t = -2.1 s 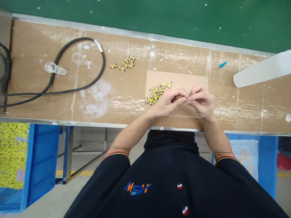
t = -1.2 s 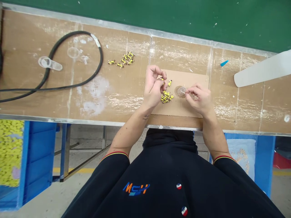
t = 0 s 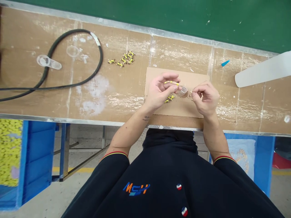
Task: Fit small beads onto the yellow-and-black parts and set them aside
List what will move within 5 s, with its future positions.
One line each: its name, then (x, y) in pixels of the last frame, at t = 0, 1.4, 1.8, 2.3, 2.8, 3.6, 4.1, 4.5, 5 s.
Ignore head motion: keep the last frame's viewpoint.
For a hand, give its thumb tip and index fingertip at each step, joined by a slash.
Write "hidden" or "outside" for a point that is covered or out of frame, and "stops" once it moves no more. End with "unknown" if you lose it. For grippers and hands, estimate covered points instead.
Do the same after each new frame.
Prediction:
yellow-and-black toy part: (177, 85) (184, 97) (182, 100) (181, 101) (186, 99) (179, 87) (139, 68) stops
small beige bead: (191, 92) (186, 94) hidden hidden hidden hidden hidden hidden hidden
left hand: (179, 87)/(177, 78) (190, 96)/(186, 93) (187, 98)/(185, 87) (188, 99)/(184, 84) (186, 98)/(184, 99) (173, 87)/(173, 86) (132, 72)/(134, 66) (166, 87)/(168, 83) (171, 96)/(170, 85)
right hand: (191, 92)/(191, 94) (186, 96)/(184, 97) (186, 98)/(182, 100) (185, 100)/(182, 101) (185, 105)/(187, 99) (188, 102)/(190, 95) (203, 89)/(202, 89) (190, 97)/(189, 97) (191, 99)/(191, 100)

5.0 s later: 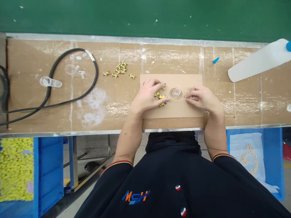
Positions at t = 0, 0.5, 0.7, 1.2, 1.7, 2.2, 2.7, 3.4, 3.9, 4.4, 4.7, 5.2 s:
small beige bead: hidden hidden hidden hidden (193, 92) (194, 90) (184, 101) (182, 100) (180, 98) (184, 95) (181, 94) (180, 93)
left hand: (167, 98)/(165, 88) (167, 99)/(167, 89) (166, 100)/(168, 91) (166, 105)/(169, 95) (163, 97)/(164, 92) (158, 86)/(161, 80) (182, 105)/(183, 104) (181, 102)/(179, 102) (179, 100)/(178, 99) (171, 92)/(170, 89) (151, 81)/(152, 79) (151, 85)/(156, 84)
right hand: (187, 99)/(187, 100) (191, 98)/(190, 100) (193, 96)/(192, 99) (194, 94)/(190, 95) (194, 93)/(192, 94) (192, 92)/(193, 85) (182, 107)/(194, 93) (182, 103)/(194, 94) (180, 100)/(194, 92) (184, 98)/(198, 92) (183, 95)/(192, 90) (182, 95)/(188, 90)

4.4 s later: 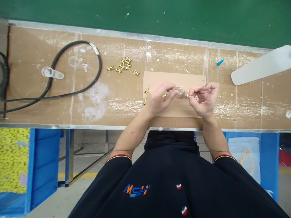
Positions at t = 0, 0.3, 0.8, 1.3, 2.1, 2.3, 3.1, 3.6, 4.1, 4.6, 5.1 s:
yellow-and-black toy part: hidden hidden hidden hidden (177, 90) (182, 94) (179, 95) (182, 95) stops
left hand: (175, 91)/(173, 88) (155, 79)/(155, 77) (154, 84)/(159, 83) (156, 86)/(159, 86) (180, 94)/(176, 88) (185, 99)/(180, 94) (183, 98)/(175, 96) (185, 100)/(181, 92) (186, 100)/(183, 96) stops
right hand: (187, 98)/(201, 92) (186, 95)/(195, 91) (184, 95)/(191, 91) (189, 93)/(201, 89) (195, 99)/(204, 86) (193, 99)/(201, 89) (192, 99)/(199, 88) (188, 99)/(197, 91) (186, 99)/(197, 92) (186, 98)/(197, 93) (184, 98)/(197, 91)

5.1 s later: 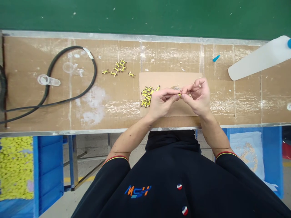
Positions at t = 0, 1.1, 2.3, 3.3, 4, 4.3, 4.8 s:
yellow-and-black toy part: (180, 95) (179, 95) (182, 98) hidden (111, 84) stops
left hand: (181, 98)/(181, 94) (178, 100)/(178, 91) (180, 102)/(181, 99) (124, 76)/(122, 70) (156, 93)/(158, 91) (154, 91)/(157, 91) (149, 82)/(155, 84)
right hand: (180, 97)/(193, 89) (179, 97)/(193, 90) (182, 102)/(185, 101) (202, 88)/(204, 88) (190, 97)/(190, 99) (194, 94)/(194, 97) (197, 91)/(197, 92)

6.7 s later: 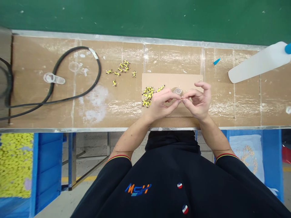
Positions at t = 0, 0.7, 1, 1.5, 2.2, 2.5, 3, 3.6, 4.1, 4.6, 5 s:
yellow-and-black toy part: hidden hidden hidden hidden (169, 88) (174, 92) (180, 97) stops
small beige bead: (182, 99) (181, 98) (183, 96) (180, 92) (186, 93) (186, 94) (185, 96) hidden hidden hidden hidden
left hand: (181, 101)/(181, 102) (181, 99)/(179, 101) (176, 93)/(174, 93) (158, 84)/(159, 77) (173, 93)/(170, 82) (179, 96)/(178, 91) (182, 99)/(181, 95) (184, 100)/(179, 97) (183, 100)/(180, 96) (181, 99)/(181, 94) (179, 99)/(181, 94)
right hand: (182, 101)/(194, 87) (181, 101)/(195, 90) (184, 97)/(194, 91) (180, 94)/(188, 87) (187, 95)/(200, 86) (187, 97)/(200, 87) (185, 99)/(198, 88) (183, 98)/(195, 89) stops

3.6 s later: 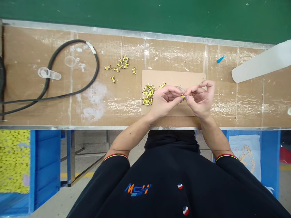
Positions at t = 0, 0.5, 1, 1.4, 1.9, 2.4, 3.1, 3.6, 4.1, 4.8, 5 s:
yellow-and-black toy part: (183, 96) (183, 96) (183, 96) (183, 96) (181, 98) (181, 99) (183, 99) (145, 72) (117, 75) stops
left hand: (186, 100)/(181, 96) (185, 99)/(181, 95) (183, 98)/(183, 93) (181, 98)/(183, 93) (179, 98)/(183, 92) (181, 99)/(183, 91) (182, 101)/(182, 98) (143, 75)/(143, 73) (153, 89)/(154, 83) (160, 88)/(162, 88) (158, 87)/(161, 87)
right hand: (185, 98)/(197, 88) (183, 98)/(197, 89) (184, 97)/(196, 87) (183, 97)/(196, 89) (181, 97)/(194, 90) (181, 98)/(192, 90) (182, 104)/(186, 104) (191, 96)/(193, 91) (191, 95)/(191, 92) (193, 97)/(193, 100) (193, 98)/(193, 99)

